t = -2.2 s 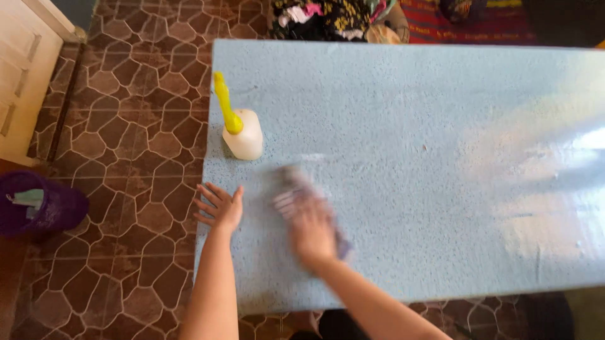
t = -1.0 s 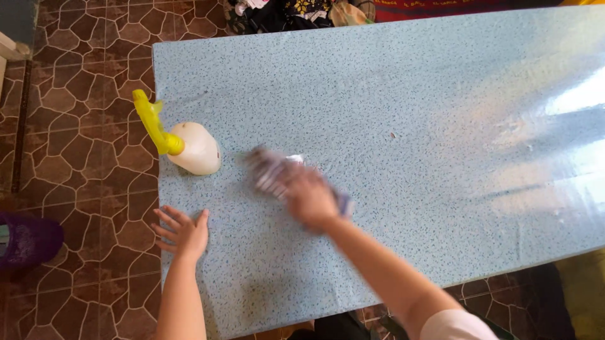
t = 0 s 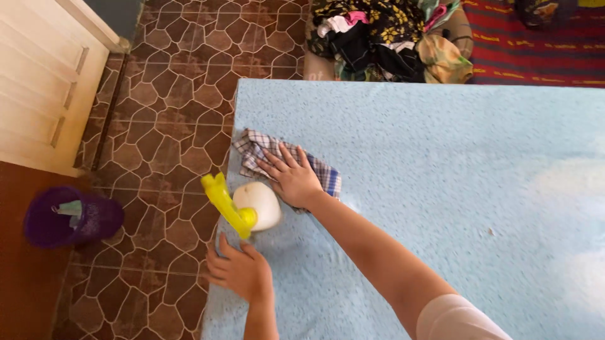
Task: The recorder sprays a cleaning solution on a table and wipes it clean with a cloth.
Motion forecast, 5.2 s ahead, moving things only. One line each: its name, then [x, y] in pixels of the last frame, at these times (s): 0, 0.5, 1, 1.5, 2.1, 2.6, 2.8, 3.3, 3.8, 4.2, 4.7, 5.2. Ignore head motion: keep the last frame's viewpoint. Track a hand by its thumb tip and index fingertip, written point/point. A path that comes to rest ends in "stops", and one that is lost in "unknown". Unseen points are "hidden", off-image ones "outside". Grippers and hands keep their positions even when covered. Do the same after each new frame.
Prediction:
white spray bottle with yellow nozzle: [251, 209] [251, 209] [207, 226] [141, 321] [259, 324] outside outside outside outside outside outside outside
checkered cloth: [286, 169] [362, 99] [270, 160] outside [444, 334] outside outside outside outside outside outside outside
left hand: [243, 243]/[220, 236] [240, 245]/[201, 235] [210, 217]/[194, 205] [137, 295]/[87, 291] [267, 302]/[234, 271] [350, 321]/[318, 279] [402, 331]/[368, 286] outside/[542, 308] outside/[599, 299] outside outside outside
right hand: [270, 183]/[259, 160] [345, 102]/[351, 74] [254, 175]/[247, 151] outside [422, 334]/[429, 305] outside/[451, 338] outside outside outside outside outside outside

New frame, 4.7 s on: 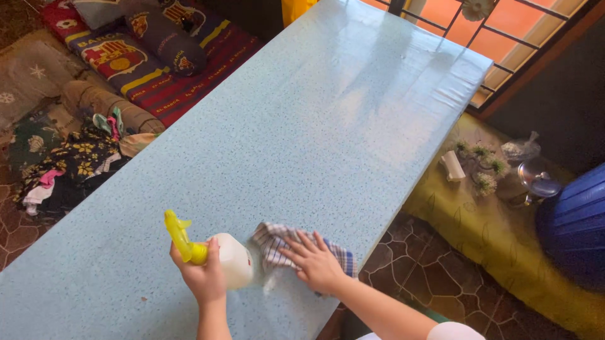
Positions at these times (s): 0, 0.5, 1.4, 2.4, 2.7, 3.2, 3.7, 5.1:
white spray bottle with yellow nozzle: [220, 258] [279, 188] [275, 196] stops
checkered cloth: [301, 253] [414, 137] [335, 171] [371, 142] [371, 144] [394, 139] [377, 143] [355, 191]
left hand: [214, 241]/[180, 235] [279, 178]/[249, 174] [314, 162]/[313, 161] [343, 140]/[348, 136] [336, 144]/[341, 145] [397, 148]/[389, 133] [367, 155]/[360, 143] [344, 194]/[331, 195]
right hand: [297, 275]/[278, 251] [405, 145]/[410, 127] [349, 183]/[336, 188] [382, 159]/[368, 123] [389, 131]/[370, 133] [392, 120]/[373, 132] [377, 130]/[363, 124] [357, 186]/[361, 179]

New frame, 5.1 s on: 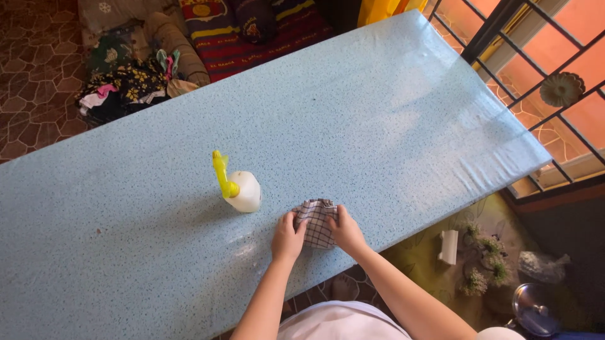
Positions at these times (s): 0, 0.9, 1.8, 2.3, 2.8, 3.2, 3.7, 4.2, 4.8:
white spray bottle with yellow nozzle: [240, 191] [256, 188] [506, 313] [513, 319] stops
checkered cloth: [317, 223] [326, 236] outside outside outside stops
artificial bonsai in white pot: [472, 253] [472, 253] [472, 253] [472, 253] [472, 253] [483, 247] [541, 253] [528, 207] [311, 192]
left hand: [306, 220]/[296, 215] [262, 189]/[255, 173] [536, 335]/[534, 313] [521, 337]/[532, 322] [485, 274]/[503, 259] [481, 264]/[483, 255] [544, 280]/[544, 268] [486, 238]/[497, 216] [303, 200]/[298, 186]
right hand: [326, 219]/[335, 213] [339, 246]/[347, 235] outside outside [477, 330]/[470, 330] [481, 320]/[473, 317] [535, 292]/[544, 291] [489, 239]/[522, 217] [295, 231]/[307, 209]

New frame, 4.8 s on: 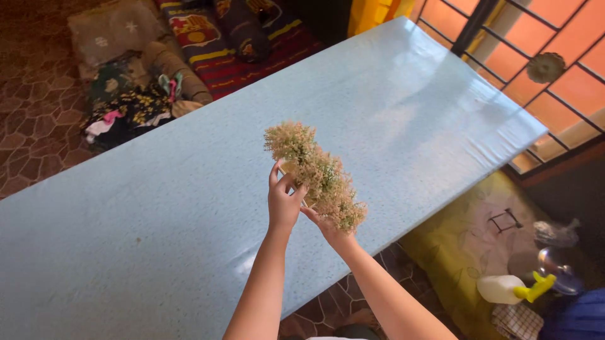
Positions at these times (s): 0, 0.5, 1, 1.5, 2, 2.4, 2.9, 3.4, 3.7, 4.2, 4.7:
artificial bonsai in white pot: [312, 178] [255, 184] [247, 171] [242, 174] [242, 179] stops
left hand: [306, 183]/[301, 172] [249, 195]/[238, 178] [242, 204]/[238, 193] [240, 206]/[234, 196] [247, 218]/[239, 206] [246, 230]/[237, 218] [215, 255]/[217, 263] [175, 296]/[192, 302] [125, 334]/[147, 304] [52, 322]/[70, 296] [19, 323]/[58, 270]
right hand: [302, 212]/[310, 192] [249, 211]/[258, 192] [238, 199]/[255, 188] [245, 209]/[252, 194] [255, 221]/[268, 200] [267, 232]/[279, 212] [287, 238]/[297, 237] [332, 202]/[330, 190] [374, 166]/[366, 161] [396, 122]/[376, 120] [389, 101]/[364, 101]

